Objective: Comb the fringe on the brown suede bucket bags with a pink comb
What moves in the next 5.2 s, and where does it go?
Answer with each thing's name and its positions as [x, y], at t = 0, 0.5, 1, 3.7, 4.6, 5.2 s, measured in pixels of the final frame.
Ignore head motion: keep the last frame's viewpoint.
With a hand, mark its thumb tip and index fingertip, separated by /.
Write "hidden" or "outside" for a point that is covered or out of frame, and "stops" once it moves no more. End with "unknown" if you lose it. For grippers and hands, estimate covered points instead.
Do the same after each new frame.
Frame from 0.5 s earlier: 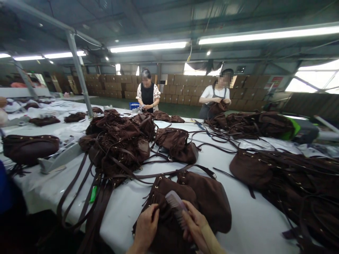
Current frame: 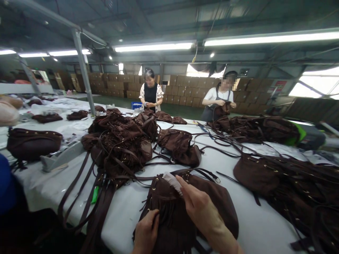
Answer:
pink comb: [174, 183] [169, 204] [152, 199] [202, 201] [222, 212] [239, 222]
brown suede fringed bucket bag: [168, 215] [167, 218] [167, 216] [156, 204] [167, 175] [162, 171]
left hand: [157, 215]/[161, 211] [156, 219]/[158, 212] [157, 207]/[162, 206] [167, 178]/[165, 180] [162, 142]/[159, 149] [159, 134]/[158, 138]
right hand: [184, 192]/[176, 178] [175, 201]/[169, 190] [152, 218]/[151, 198] [212, 205]/[214, 209] unknown

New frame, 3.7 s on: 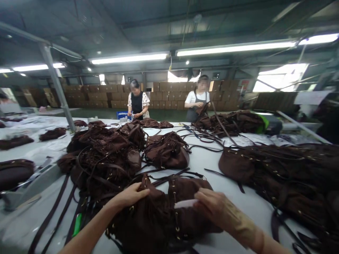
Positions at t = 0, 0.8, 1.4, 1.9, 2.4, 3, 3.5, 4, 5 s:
pink comb: [188, 204] [206, 211] [220, 216] [161, 176] [169, 199] [178, 226] [171, 187] [177, 196] [184, 208]
brown suede fringed bucket bag: [143, 219] [149, 185] [145, 182] [161, 207] [153, 190] [152, 198] [167, 220] [154, 209] [152, 216]
left hand: [152, 188]/[151, 190] [141, 153]/[140, 160] [137, 144]/[138, 149] [162, 155]/[152, 166] [146, 149]/[139, 159] [147, 151]/[143, 162] [171, 167]/[159, 177] [159, 163]/[152, 173] [129, 228]/[124, 203]

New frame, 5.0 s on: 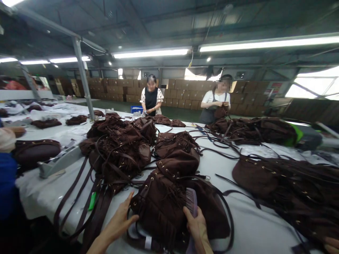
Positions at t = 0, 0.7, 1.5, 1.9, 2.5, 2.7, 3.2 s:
pink comb: [192, 207] [194, 206] [169, 204] [171, 229] [191, 202] [171, 190] [192, 251]
brown suede fringed bucket bag: [159, 208] [165, 208] [170, 221] [164, 211] [173, 211] [174, 218] [162, 210]
left hand: [137, 214]/[134, 191] [161, 193]/[153, 193] [171, 176]/[169, 184] [169, 171]/[165, 180] [176, 168]/[169, 178] [177, 167]/[170, 178] [168, 164]/[160, 173]
right hand: [185, 204]/[189, 205] [187, 206]/[190, 207] [180, 205]/[178, 207] [174, 226]/[179, 225] [197, 206]/[198, 207] [177, 195]/[182, 196] [203, 231]/[211, 242]

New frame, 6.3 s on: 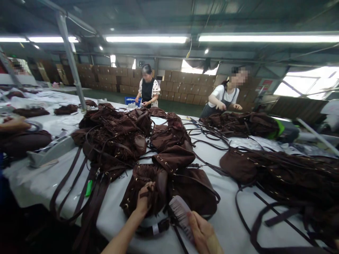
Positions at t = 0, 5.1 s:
pink comb: [182, 215] [244, 222]
brown suede fringed bucket bag: [146, 192] [182, 216]
left hand: [155, 181]/[156, 186] [166, 193]/[161, 193]
right hand: [187, 209]/[188, 226] [248, 237]/[239, 220]

